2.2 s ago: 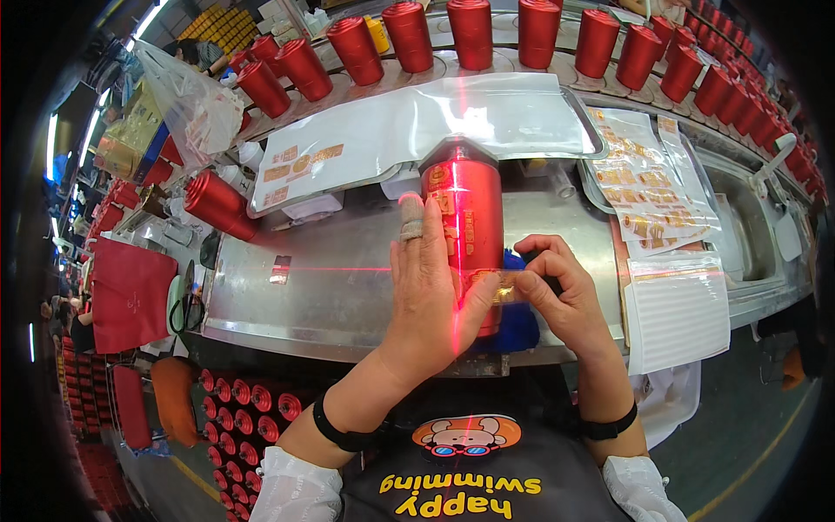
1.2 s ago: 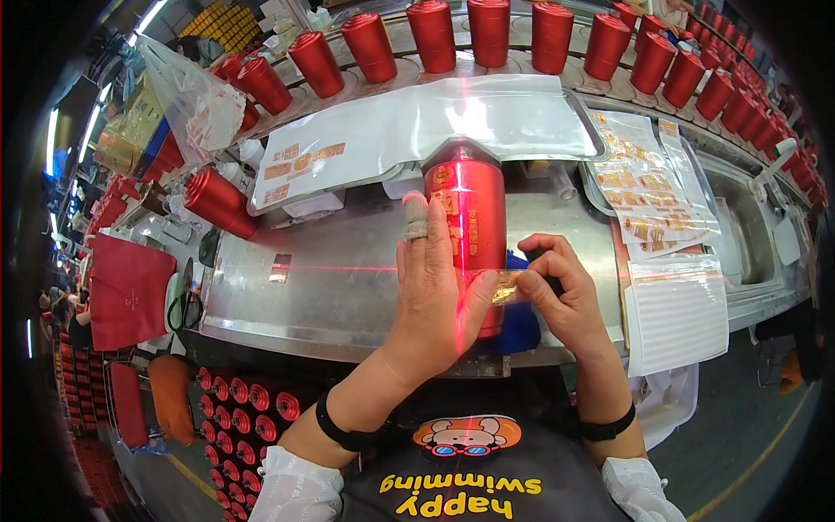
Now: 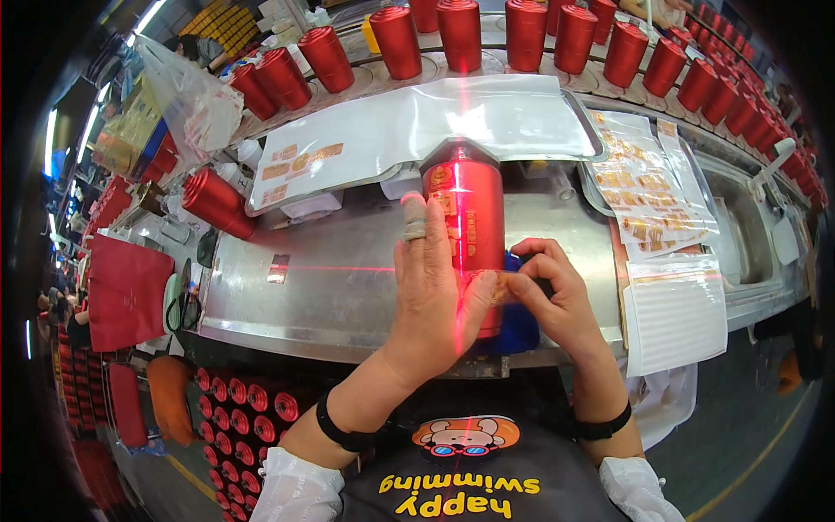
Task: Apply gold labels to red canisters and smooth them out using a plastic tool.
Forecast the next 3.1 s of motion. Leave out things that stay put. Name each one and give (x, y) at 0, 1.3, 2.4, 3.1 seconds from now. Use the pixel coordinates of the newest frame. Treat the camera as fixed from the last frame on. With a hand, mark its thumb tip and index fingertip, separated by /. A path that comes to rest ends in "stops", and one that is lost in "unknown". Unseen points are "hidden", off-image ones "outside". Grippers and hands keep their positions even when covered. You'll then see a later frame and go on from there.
green plastic scraper: (544, 287) (493, 350) hidden (522, 275)
left hand: (484, 278)/(428, 203) (471, 335)/(410, 248) (457, 305)/(430, 243) (471, 341)/(425, 244)
right hand: (511, 283)/(518, 286) (511, 357)/(488, 340) (522, 313)/(502, 284) (524, 295)/(518, 271)

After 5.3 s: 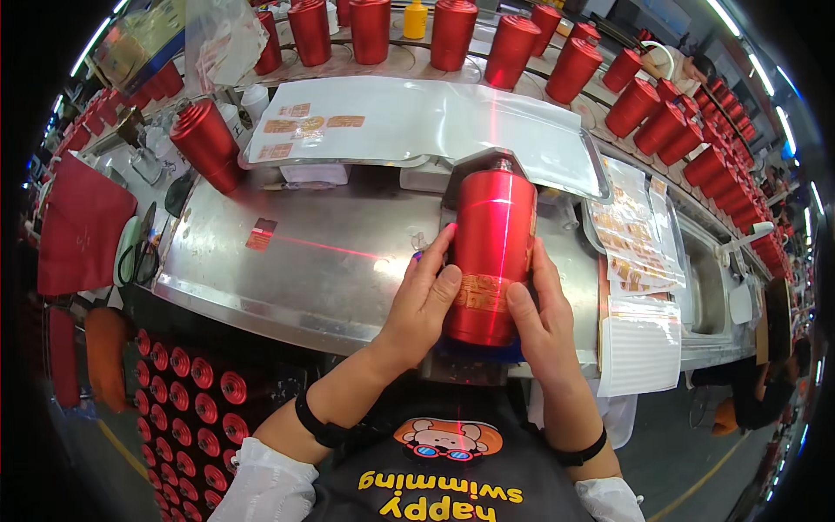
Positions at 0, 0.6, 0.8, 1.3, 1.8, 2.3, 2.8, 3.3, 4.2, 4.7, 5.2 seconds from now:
green plastic scraper: hidden hidden hidden (518, 283) (537, 327) (536, 292) (535, 296) (539, 296) (535, 294) (540, 294) (542, 296)
left hand: (458, 271)/(450, 230) (505, 354)/(500, 289) (490, 349)/(465, 276) (470, 340)/(451, 279) (457, 332)/(429, 256) (494, 285)/(448, 225) (491, 282)/(447, 224) (492, 281)/(450, 227) (453, 271)/(449, 233) (468, 276)/(451, 239) (467, 270)/(453, 238)
right hand: (510, 287)/(532, 240) (509, 288)/(533, 244) (511, 289)/(531, 243) (514, 292)/(520, 261) (524, 331)/(530, 307) (545, 284)/(539, 275) (544, 284)/(538, 274) (552, 287)/(547, 274) (545, 286)/(539, 275) (551, 288)/(547, 274) (555, 288)/(549, 274)

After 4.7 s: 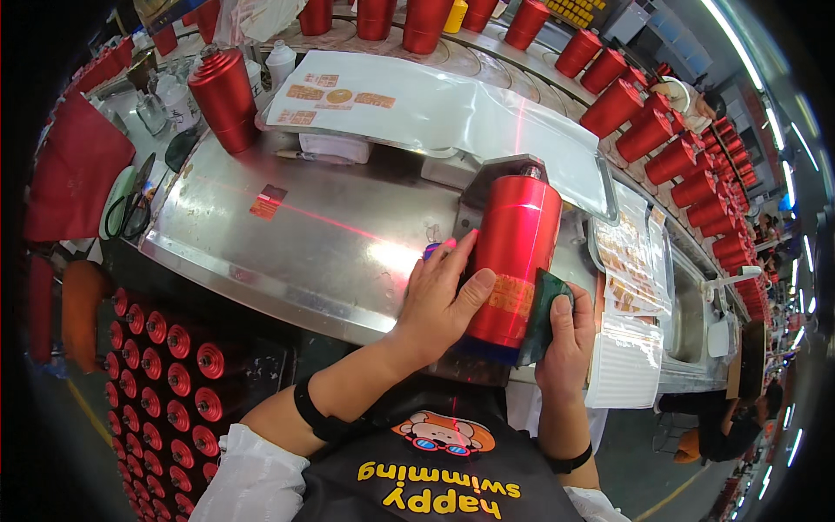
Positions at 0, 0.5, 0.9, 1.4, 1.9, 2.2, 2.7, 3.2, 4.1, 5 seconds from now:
green plastic scraper: (548, 303) (550, 304) (551, 306) (549, 304) (547, 304) (547, 304) (545, 304) (544, 306) hidden (503, 356)
left hand: (487, 276)/(468, 236) (487, 270)/(470, 236) (482, 280)/(468, 239) (463, 270)/(478, 219) (468, 264)/(485, 228) (467, 259)/(485, 228) (466, 260)/(475, 235) (481, 285)/(467, 287) (470, 280)/(459, 276) (478, 332)/(468, 257)
right hand: (561, 298)/(556, 284) (564, 299)/(558, 285) (565, 300)/(559, 282) (563, 299)/(557, 283) (561, 299)/(556, 284) (559, 299)/(554, 285) (560, 298)/(552, 284) (560, 301)/(554, 285) (509, 337)/(514, 297) (525, 355)/(518, 332)

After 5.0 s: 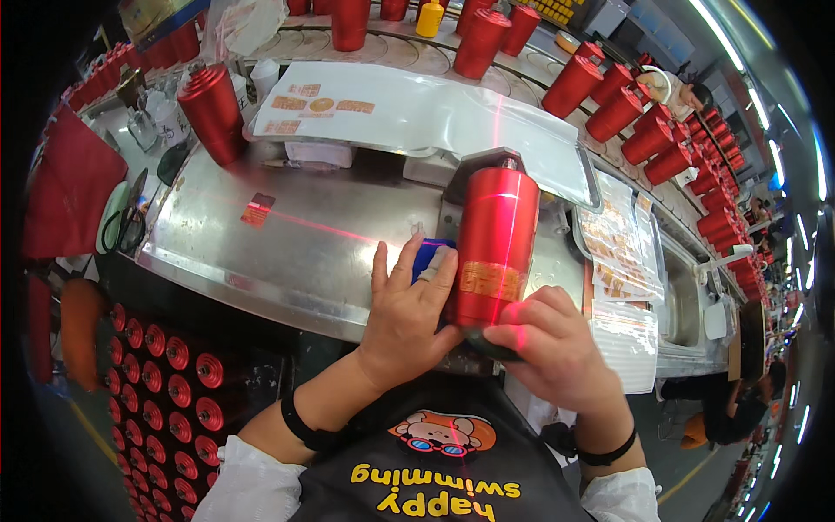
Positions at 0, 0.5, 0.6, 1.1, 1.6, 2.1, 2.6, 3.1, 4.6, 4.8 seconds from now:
green plastic scraper: (489, 343) (512, 292) (516, 289) (522, 331) (523, 291) (520, 291) (533, 293) (523, 293) (518, 311) (530, 304)
gold label: hidden hidden hidden hidden hidden hidden hidden (497, 286) (474, 280) (476, 281)
left hand: (465, 323)/(450, 249) (479, 328)/(463, 252) (479, 329)/(462, 253) (477, 326)/(447, 245) (477, 330)/(456, 244) (471, 329)/(493, 274) (466, 327)/(484, 261) (468, 328)/(470, 255) (463, 328)/(442, 251) (458, 322)/(451, 256)
right hand: (513, 342)/(502, 318) (495, 292)/(488, 272) (507, 283)/(505, 264) (511, 334)/(511, 309) (532, 284)/(532, 281) (524, 284)/(520, 283) (539, 285)/(530, 284) (531, 286)/(525, 285) (516, 325)/(529, 306) (520, 318)/(528, 301)

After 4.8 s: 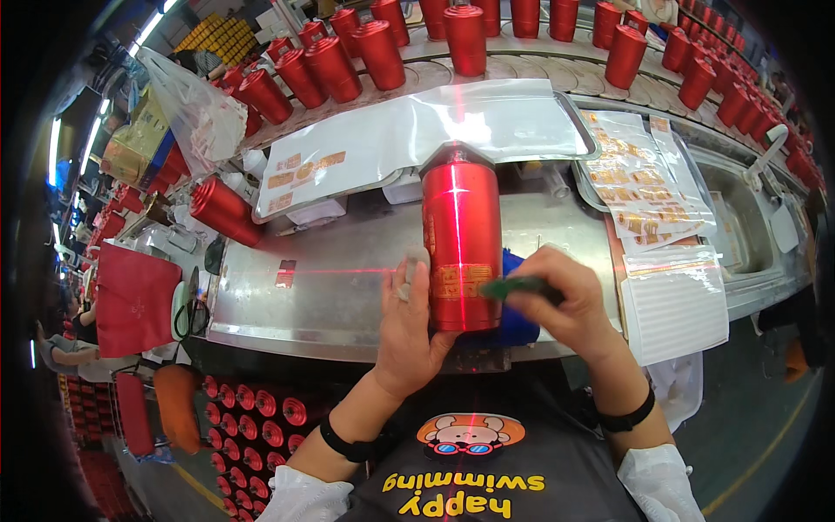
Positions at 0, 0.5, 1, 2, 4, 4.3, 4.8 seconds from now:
green plastic scraper: (519, 288) (538, 286) (511, 268) (496, 271) (518, 259) (517, 292) (489, 328)
gold label: (462, 281) (460, 281) (460, 279) hidden hidden hidden (498, 278)
left hand: (461, 324)/(423, 266) (461, 330)/(501, 310) (449, 324)/(421, 273) (456, 328)/(416, 271) (469, 325)/(414, 249) (471, 325)/(423, 252) (470, 326)/(423, 252)
right hand: (513, 305)/(515, 286) (531, 293)/(538, 287) (495, 277)/(488, 250) (491, 276)/(492, 260) (504, 260)/(514, 238) (513, 288)/(518, 284) (508, 346)/(496, 325)

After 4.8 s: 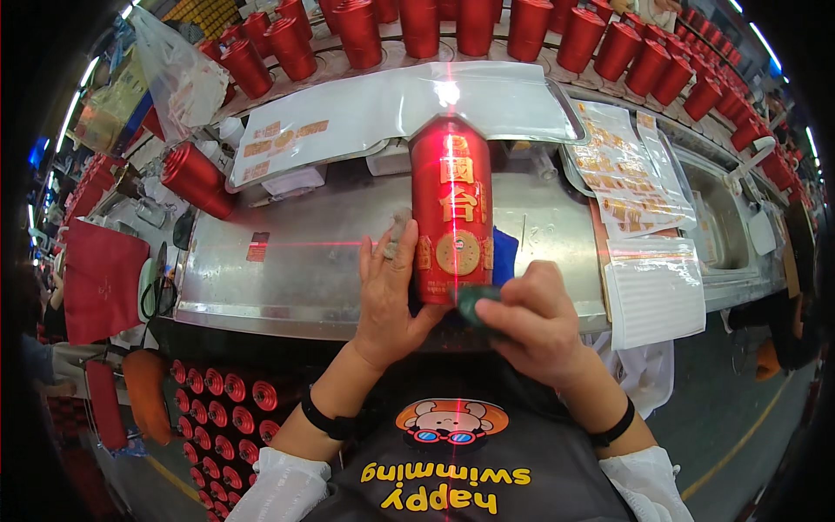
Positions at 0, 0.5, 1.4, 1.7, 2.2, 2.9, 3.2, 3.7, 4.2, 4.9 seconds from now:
green plastic scraper: (480, 304) (474, 304) (471, 293) (492, 279) (519, 281) (513, 272) (510, 251) (499, 157) (492, 292) (493, 198)
left hand: (457, 302)/(411, 224) (429, 267)/(415, 214) (462, 304)/(418, 218) (463, 309)/(414, 221) (455, 319)/(449, 277) (442, 279)/(448, 236) (455, 316)/(410, 242) (456, 308)/(411, 234) (449, 312)/(405, 237) (448, 311)/(402, 238)
right hand: (497, 324)/(490, 300) (498, 327)/(482, 305) (491, 341)/(469, 321) (490, 304)/(484, 278) (505, 287)/(509, 271) (506, 275)/(516, 264) (497, 261)/(504, 234) (479, 169)/(488, 150) (488, 263)/(484, 249) (493, 207)/(487, 188)

